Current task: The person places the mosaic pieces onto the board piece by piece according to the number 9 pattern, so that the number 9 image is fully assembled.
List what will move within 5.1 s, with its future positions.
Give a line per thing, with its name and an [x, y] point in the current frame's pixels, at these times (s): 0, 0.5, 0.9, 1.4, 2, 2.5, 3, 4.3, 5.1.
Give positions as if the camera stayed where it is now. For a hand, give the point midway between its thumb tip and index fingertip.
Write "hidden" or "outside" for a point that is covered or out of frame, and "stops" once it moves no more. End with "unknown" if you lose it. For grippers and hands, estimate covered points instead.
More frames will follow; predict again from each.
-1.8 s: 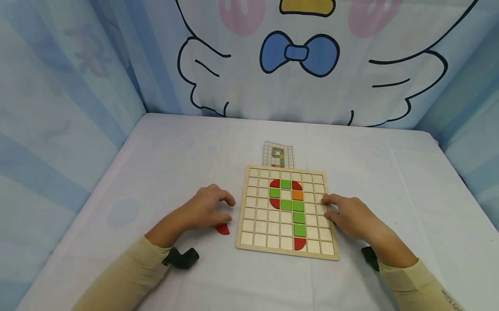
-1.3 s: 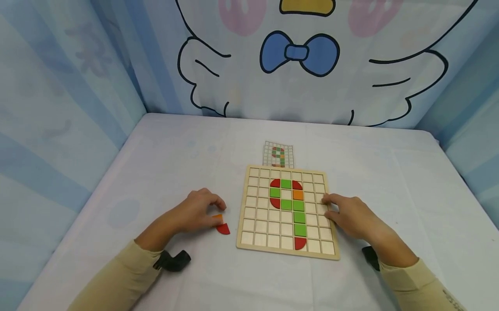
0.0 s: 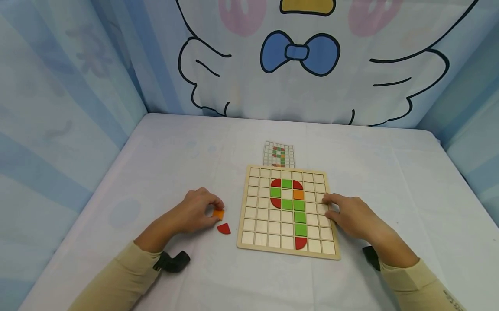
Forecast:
orange square mosaic tile: [218, 214] [218, 213] [225, 209] [240, 212] [262, 223] [273, 230] [280, 236] [288, 242] [288, 243]
left hand: [223, 214] [223, 213] [230, 209] [245, 211] [265, 223] [276, 229] [284, 235] [291, 241] [291, 244]

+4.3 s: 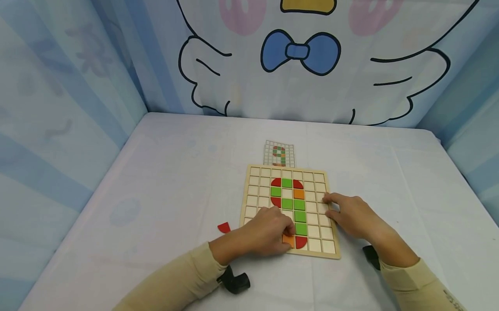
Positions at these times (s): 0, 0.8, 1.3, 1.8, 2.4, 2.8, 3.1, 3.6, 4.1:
left hand: [291, 240] [291, 243] [291, 241] [292, 241] [287, 232] [274, 223] [261, 218] [243, 214] [231, 217]

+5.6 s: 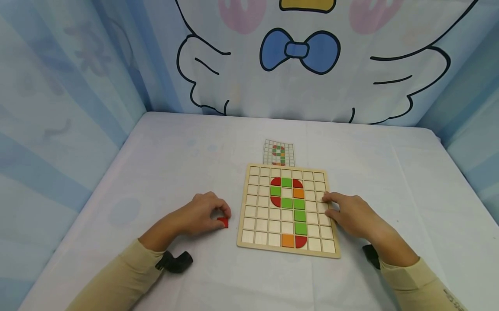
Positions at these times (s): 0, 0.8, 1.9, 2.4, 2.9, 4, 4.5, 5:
red quarter-circle mosaic tile: [224, 222] [224, 218] [224, 217] [228, 217] [239, 218] [267, 231] [272, 234] [275, 236]
left hand: [228, 221] [229, 219] [229, 218] [234, 219] [244, 220] [270, 233] [276, 236] [279, 239]

